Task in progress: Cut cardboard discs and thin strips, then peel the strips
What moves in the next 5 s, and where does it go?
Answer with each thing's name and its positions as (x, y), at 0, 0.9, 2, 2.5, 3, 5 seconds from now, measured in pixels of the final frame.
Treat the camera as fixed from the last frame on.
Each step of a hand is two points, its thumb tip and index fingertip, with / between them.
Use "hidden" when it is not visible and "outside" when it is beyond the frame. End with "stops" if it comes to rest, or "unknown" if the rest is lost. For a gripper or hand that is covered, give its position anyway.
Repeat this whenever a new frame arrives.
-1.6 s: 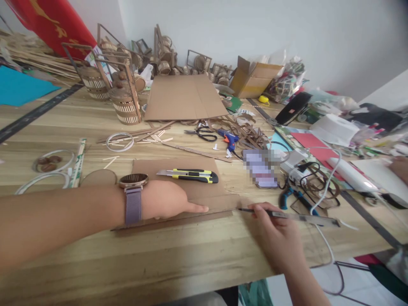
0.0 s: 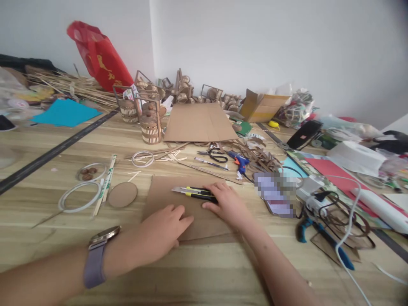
yellow and black utility knife: (196, 193) (241, 178) (216, 199) (187, 219) (184, 219) hidden
cardboard sheet with a drawn line: (194, 210) (194, 210) (186, 202) (189, 198) hidden (188, 199)
long cardboard strip: (194, 228) (196, 172) (190, 172) stops
left hand: (174, 241)/(189, 223) (181, 175)/(186, 165) (165, 188)/(174, 182) (186, 196)/(188, 182) unknown
right hand: (205, 201)/(203, 190) (240, 173)/(235, 181) (210, 199)/(210, 193) (189, 225)/(192, 226) (188, 224)/(191, 226) unknown

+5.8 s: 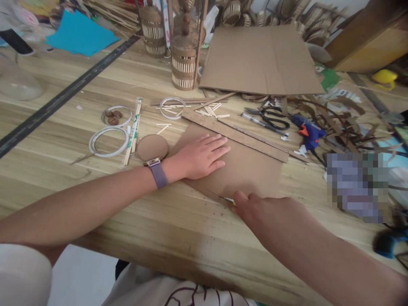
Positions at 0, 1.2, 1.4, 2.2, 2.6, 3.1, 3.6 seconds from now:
yellow and black utility knife: (235, 204) (265, 222) (272, 226) (287, 235) (296, 240) (238, 204) (225, 194)
right hand: (256, 211)/(239, 210) (293, 232)/(269, 223) (313, 239)/(274, 227) unknown

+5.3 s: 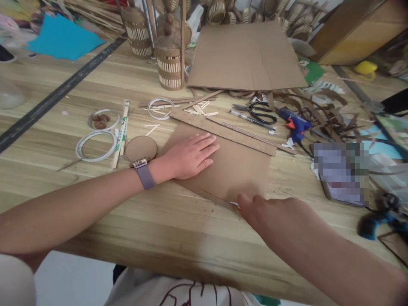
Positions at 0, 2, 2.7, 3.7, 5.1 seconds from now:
yellow and black utility knife: (239, 207) (301, 224) (214, 191) (232, 202) (285, 230)
right hand: (273, 216)/(248, 215) (295, 219)/(299, 228) (220, 194)/(224, 197) (257, 211)/(239, 207) (291, 225)/(287, 227)

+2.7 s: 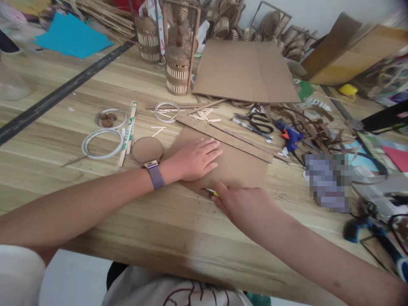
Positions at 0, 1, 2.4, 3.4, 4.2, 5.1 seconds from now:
yellow and black utility knife: (216, 194) (232, 205) (281, 233) (266, 212) (216, 196) (216, 198)
cardboard sheet with a drawn line: (219, 169) (219, 170) (216, 170) (239, 175) (238, 170) (238, 171)
left hand: (216, 164)/(220, 151) (215, 166)/(220, 151) (214, 161)/(216, 151) (201, 167)/(199, 172) (233, 173)/(235, 151) (232, 176)/(238, 155)
right hand: (221, 197)/(225, 199) (257, 214)/(239, 210) (286, 228)/(282, 230) (263, 215)/(263, 207) (221, 198)/(225, 198) (239, 206)/(227, 203)

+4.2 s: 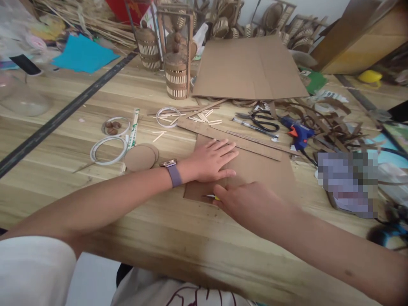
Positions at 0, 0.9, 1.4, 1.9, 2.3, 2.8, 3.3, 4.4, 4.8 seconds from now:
yellow and black utility knife: (218, 199) (218, 201) (245, 209) (256, 204) (216, 198) (216, 198) (219, 200) (258, 205) (275, 207)
right hand: (223, 201)/(227, 201) (242, 209)/(230, 206) (273, 216)/(255, 214) (252, 206)/(258, 207) (223, 198)/(227, 199) (233, 199)/(229, 201) (246, 203)/(235, 204) unknown

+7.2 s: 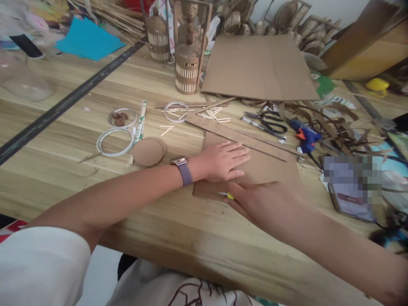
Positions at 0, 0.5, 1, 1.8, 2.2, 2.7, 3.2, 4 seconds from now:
yellow and black utility knife: (231, 196) (211, 192) (209, 193) (219, 195) (224, 196) (211, 192) (217, 195) (258, 155)
right hand: (230, 197)/(240, 198) (218, 191)/(223, 194) (235, 192)/(224, 195) unknown

